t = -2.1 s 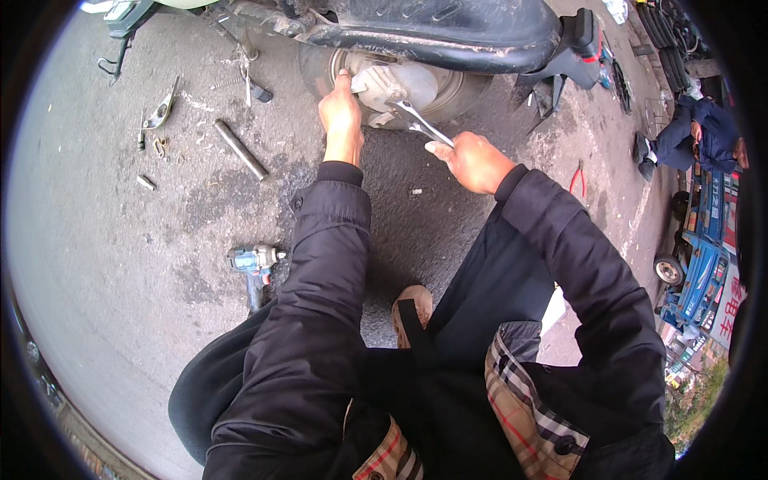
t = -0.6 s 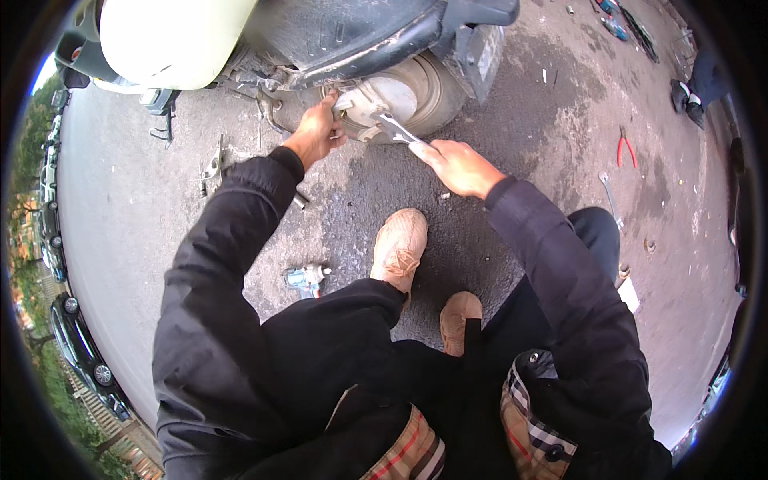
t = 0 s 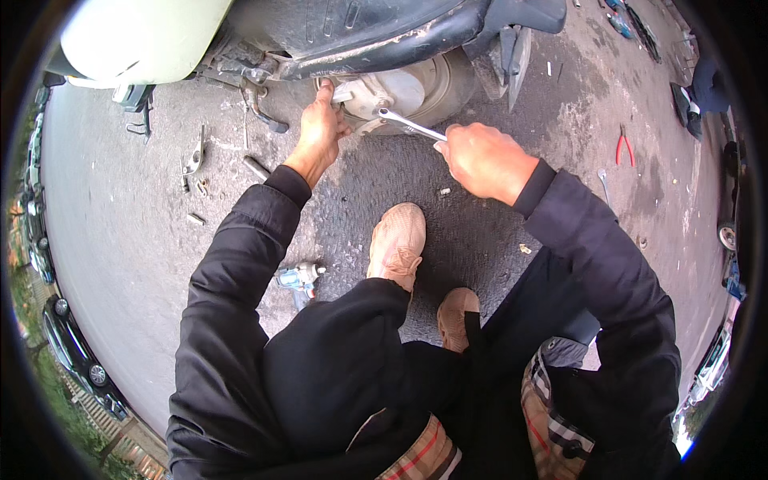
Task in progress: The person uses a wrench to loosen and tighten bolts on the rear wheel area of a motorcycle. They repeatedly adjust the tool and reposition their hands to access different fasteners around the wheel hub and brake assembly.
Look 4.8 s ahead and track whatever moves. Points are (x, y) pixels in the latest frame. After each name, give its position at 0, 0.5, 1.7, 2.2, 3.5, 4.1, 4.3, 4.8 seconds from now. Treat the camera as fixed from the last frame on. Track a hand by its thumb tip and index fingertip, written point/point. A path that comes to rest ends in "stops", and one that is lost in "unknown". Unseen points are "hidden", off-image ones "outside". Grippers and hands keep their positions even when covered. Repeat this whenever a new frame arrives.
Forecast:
silver adjustable wrench: (419, 128) (410, 138) (488, 178) (484, 162) stops
motorcycle wheel with silver drum brake cover: (386, 92) (384, 100) (388, 96) (395, 94) (414, 96) (395, 88) stops
left hand: (329, 81)/(335, 102) (328, 89)/(341, 106) (331, 85)/(359, 105) (342, 88)/(372, 95) (359, 95)/(387, 94) (343, 98)/(359, 104) (348, 94)/(365, 99) (350, 101)/(361, 105)
right hand: (440, 146)/(461, 154) (421, 161)/(440, 181) (488, 188)/(502, 194) (498, 43)/(479, 41) (509, 58)/(503, 48) (425, 79)/(435, 63) (424, 78)/(431, 64) (400, 118)/(433, 66)

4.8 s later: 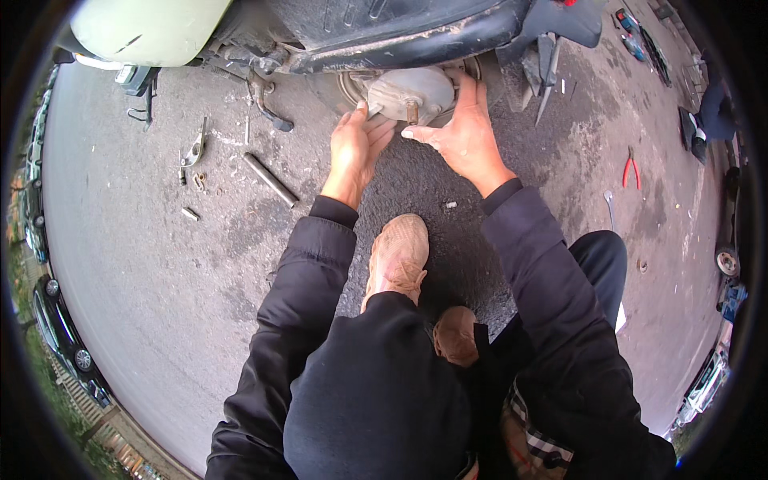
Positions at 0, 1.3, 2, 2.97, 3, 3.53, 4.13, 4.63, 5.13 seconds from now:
silver adjustable wrench: (495, 177) (495, 177) (508, 191) (445, 143) (443, 142) (442, 140) (434, 138) (436, 138) (446, 136)
left hand: (361, 103)/(371, 108) (410, 125)/(361, 96) (403, 124)/(360, 94) (407, 132)/(358, 93) (406, 132)/(358, 93) (401, 128)/(362, 94) (346, 114)/(387, 132) (362, 82)/(374, 99) (361, 79)/(383, 94)
right hand: (413, 125)/(451, 73) (477, 182)/(494, 152) (517, 209)/(525, 200) (472, 165)/(463, 139) (470, 161)/(460, 136) (460, 154)/(480, 176) (454, 157)/(469, 179) (457, 155)/(469, 178) (465, 154)/(490, 171)

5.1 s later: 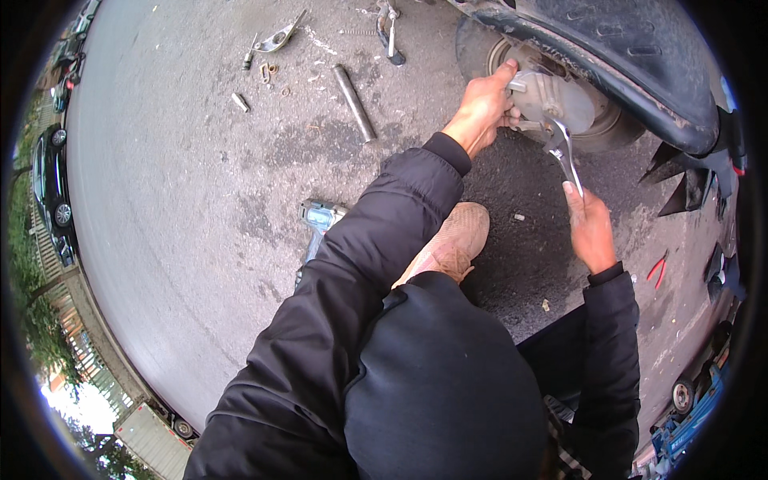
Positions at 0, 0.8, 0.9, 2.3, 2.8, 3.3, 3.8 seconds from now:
silver adjustable wrench: (566, 162) (578, 174) (578, 176) (560, 164) (554, 155) stops
black-handled screwdriver: (250, 54) (250, 57) (251, 56) (452, 60) (472, 44) (480, 54) (475, 80)
left hand: (511, 61)/(520, 85) (262, 79)/(256, 79) (256, 74)/(254, 74) (434, 63)/(434, 60) (460, 37)/(453, 34) (470, 54)/(459, 48) (466, 86)/(446, 77)
right hand: (568, 185)/(574, 209) (574, 193)/(578, 212) (575, 196)/(578, 214) (562, 185)/(568, 209) (560, 180)/(564, 204) stops

